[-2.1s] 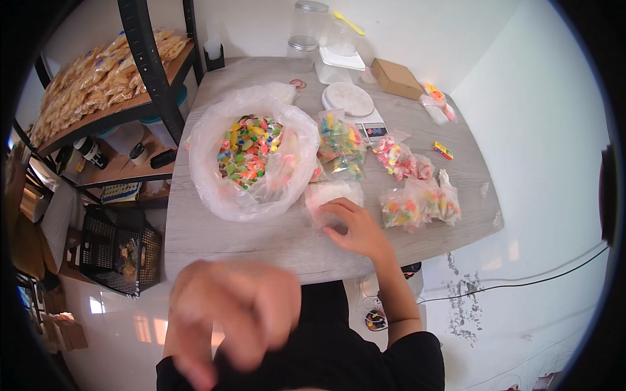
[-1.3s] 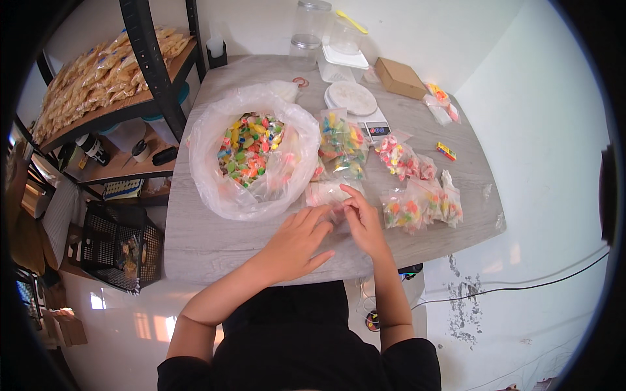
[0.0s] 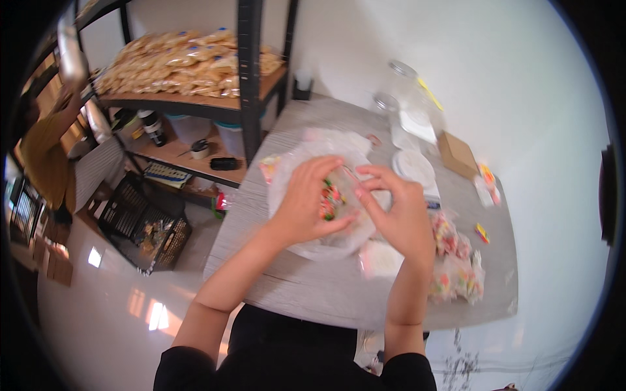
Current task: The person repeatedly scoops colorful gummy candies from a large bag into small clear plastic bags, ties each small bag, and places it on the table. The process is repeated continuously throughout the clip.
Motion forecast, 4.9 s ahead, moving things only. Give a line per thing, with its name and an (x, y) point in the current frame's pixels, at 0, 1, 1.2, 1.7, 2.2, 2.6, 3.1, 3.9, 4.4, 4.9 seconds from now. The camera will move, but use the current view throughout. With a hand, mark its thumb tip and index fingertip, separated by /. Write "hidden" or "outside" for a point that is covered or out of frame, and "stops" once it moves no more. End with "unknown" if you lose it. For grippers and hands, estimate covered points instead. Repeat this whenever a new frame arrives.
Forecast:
small clear zip bag: (342, 191) (321, 191) (320, 189) (316, 180) (305, 176) (306, 176) (307, 175) (326, 198) (311, 192) (299, 179)
left hand: (348, 213)/(340, 162) (336, 206)/(325, 167) (335, 203)/(322, 167) (312, 178)/(299, 151) (274, 154)/(277, 160) (272, 157)/(273, 162) (275, 162)/(276, 163) (332, 208)/(331, 174) (323, 207)/(320, 169) (316, 198)/(302, 153)
right hand: (365, 195)/(366, 175) (335, 185)/(331, 173) (336, 189)/(328, 186) (346, 188)/(343, 180) (329, 195)/(334, 183) (330, 197)/(332, 184) (332, 194)/(339, 183) (327, 197)/(337, 190) (321, 192)/(323, 187) (332, 181)/(328, 175)

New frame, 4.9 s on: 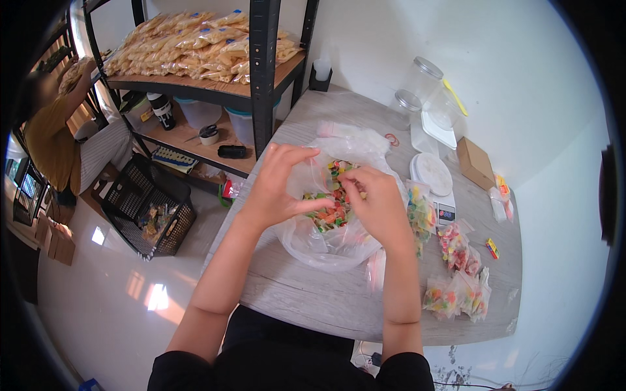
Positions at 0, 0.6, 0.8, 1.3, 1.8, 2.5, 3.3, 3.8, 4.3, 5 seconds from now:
small clear zip bag: (311, 180) (309, 178) (310, 178) (320, 187) (309, 174) (333, 196) (325, 192) (306, 189) (317, 200) (309, 207)
red and green gummy candies: hidden hidden hidden hidden (343, 194) (365, 180) (311, 208) (296, 203) (300, 217) (298, 223)
yellow gummy candy: hidden hidden hidden hidden hidden hidden hidden (346, 176) (353, 172) (315, 207)
left hand: (328, 201)/(316, 152) (322, 194)/(316, 156) (322, 196)/(314, 156) (330, 211)/(326, 165) (320, 192)/(319, 154) (344, 217)/(341, 176) (337, 201)/(338, 171) (290, 150)/(335, 163) (314, 167)/(349, 197) (306, 168)/(347, 202)
right hand: (347, 184)/(344, 177) (351, 209)/(346, 198) (356, 215)/(352, 203) (347, 218)/(343, 208) (345, 200)/(342, 190) (366, 188)/(355, 172) (367, 166)/(373, 141) (354, 185)/(348, 170) (362, 168)/(357, 162) (332, 216)/(330, 197)

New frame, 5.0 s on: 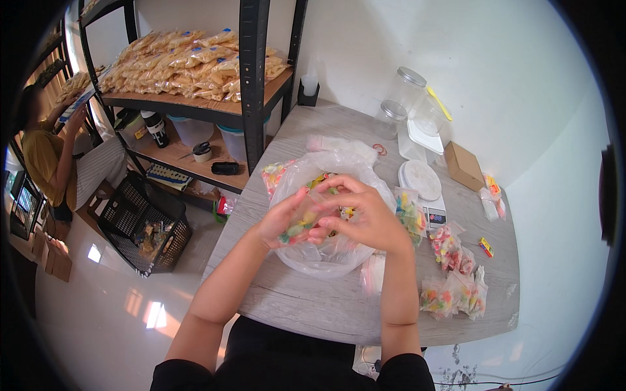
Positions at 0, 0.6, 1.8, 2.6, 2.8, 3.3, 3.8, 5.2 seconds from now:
small clear zip bag: (301, 217) (324, 204) (330, 205) (326, 201) (321, 206) (320, 203) (322, 205) (417, 202)
yellow gummy candy: (307, 217) (326, 201) hidden (315, 209) (315, 210) (316, 203) (320, 203) hidden
left hand: (296, 180)/(337, 211) (331, 212)/(339, 201) (328, 211)/(335, 206) (322, 195)/(325, 187) (317, 192)/(316, 189) (307, 186)/(305, 184) (311, 190)/(311, 189) (287, 188)/(279, 164)
right hand: (323, 225)/(321, 206) (339, 199)/(340, 191) (333, 214)/(343, 208) (330, 208)/(338, 206) (329, 208)/(337, 198) (338, 185)/(341, 157) (336, 188)/(340, 161) (433, 178)/(441, 162)

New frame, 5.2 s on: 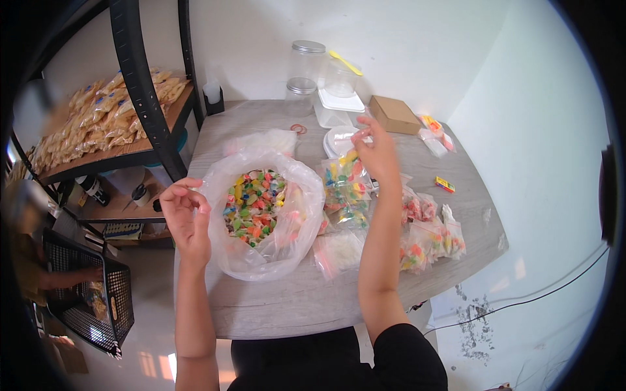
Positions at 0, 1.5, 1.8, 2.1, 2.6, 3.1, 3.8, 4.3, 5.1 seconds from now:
small clear zip bag: (346, 168) (341, 181) stops
small clear zip bag: (338, 252) (339, 248) (418, 212) (321, 210) (225, 205) (215, 212) (223, 205) (225, 215) (215, 198)
left hand: (204, 206)/(186, 187) (330, 312)/(336, 287) (330, 310)/(336, 277) (299, 273)/(277, 238) (251, 219)/(227, 180) (257, 220)/(223, 178) (250, 212)/(211, 179) (227, 199)/(222, 197) (191, 190)/(200, 195)
right hand: (357, 138)/(360, 119) (345, 267)/(344, 253) (426, 222)/(433, 205) (351, 211)/(347, 184) (261, 205)/(253, 179) (244, 207)/(241, 192) (252, 193)/(248, 174) (235, 205)/(233, 193) (259, 195)/(244, 187)

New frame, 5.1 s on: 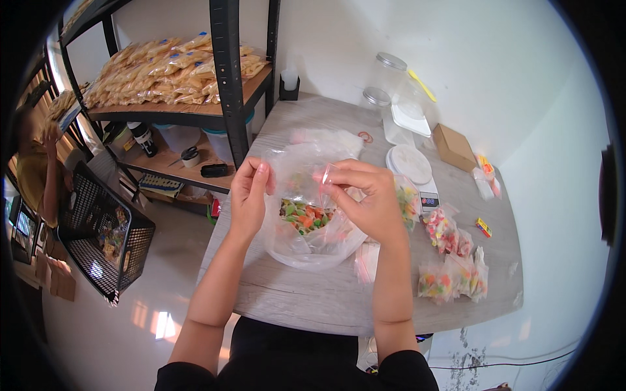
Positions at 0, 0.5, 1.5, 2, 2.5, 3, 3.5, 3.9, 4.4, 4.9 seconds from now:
small clear zip bag: (296, 178) (304, 182) (259, 174) (259, 174) (261, 174) (273, 180) (300, 199) (309, 206) (259, 186) (258, 183)
left hand: (262, 164)/(269, 171) (266, 170)/(266, 183) (275, 182)/(261, 149) (270, 174)/(265, 153) (274, 174)/(267, 153) (288, 187)/(279, 159) (317, 217)/(305, 173) (317, 220)/(309, 180) (226, 163)/(270, 150) (231, 160)/(270, 147)
right hand: (329, 187)/(318, 176) (329, 186)/(330, 178) (297, 213)/(314, 164) (307, 199)/(313, 167) (328, 170)/(333, 157) (341, 215)/(341, 200) (347, 199)/(340, 187) (325, 202)/(320, 186) (324, 188)/(317, 180) (313, 195)/(306, 184)

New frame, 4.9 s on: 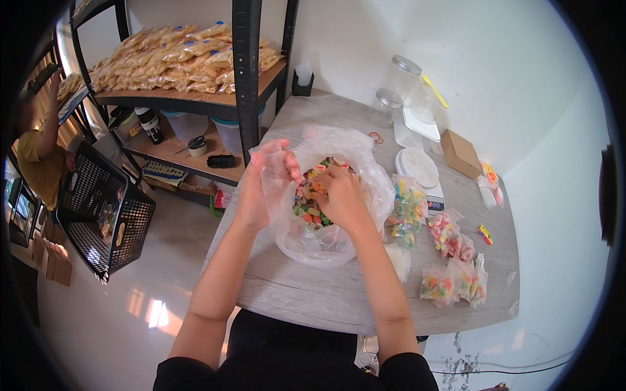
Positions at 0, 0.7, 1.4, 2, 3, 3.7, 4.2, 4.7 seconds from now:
small clear zip bag: (274, 176) (286, 180) (291, 190) (307, 215) (280, 183) (285, 175) (299, 190) (291, 192)
left hand: (248, 151)/(287, 141) (270, 157)/(299, 149) (275, 156)/(321, 162) (308, 189)/(334, 210) (261, 153)/(300, 154) (291, 168)/(302, 152) (289, 163)/(322, 164) (293, 163)/(312, 175)
right hand: (323, 191)/(317, 180) (335, 181)/(336, 171) (344, 163)/(342, 154) (323, 200)/(319, 196) (331, 183)/(329, 172) (329, 203)/(327, 194) (292, 236)/(298, 225) (324, 231)/(327, 220)

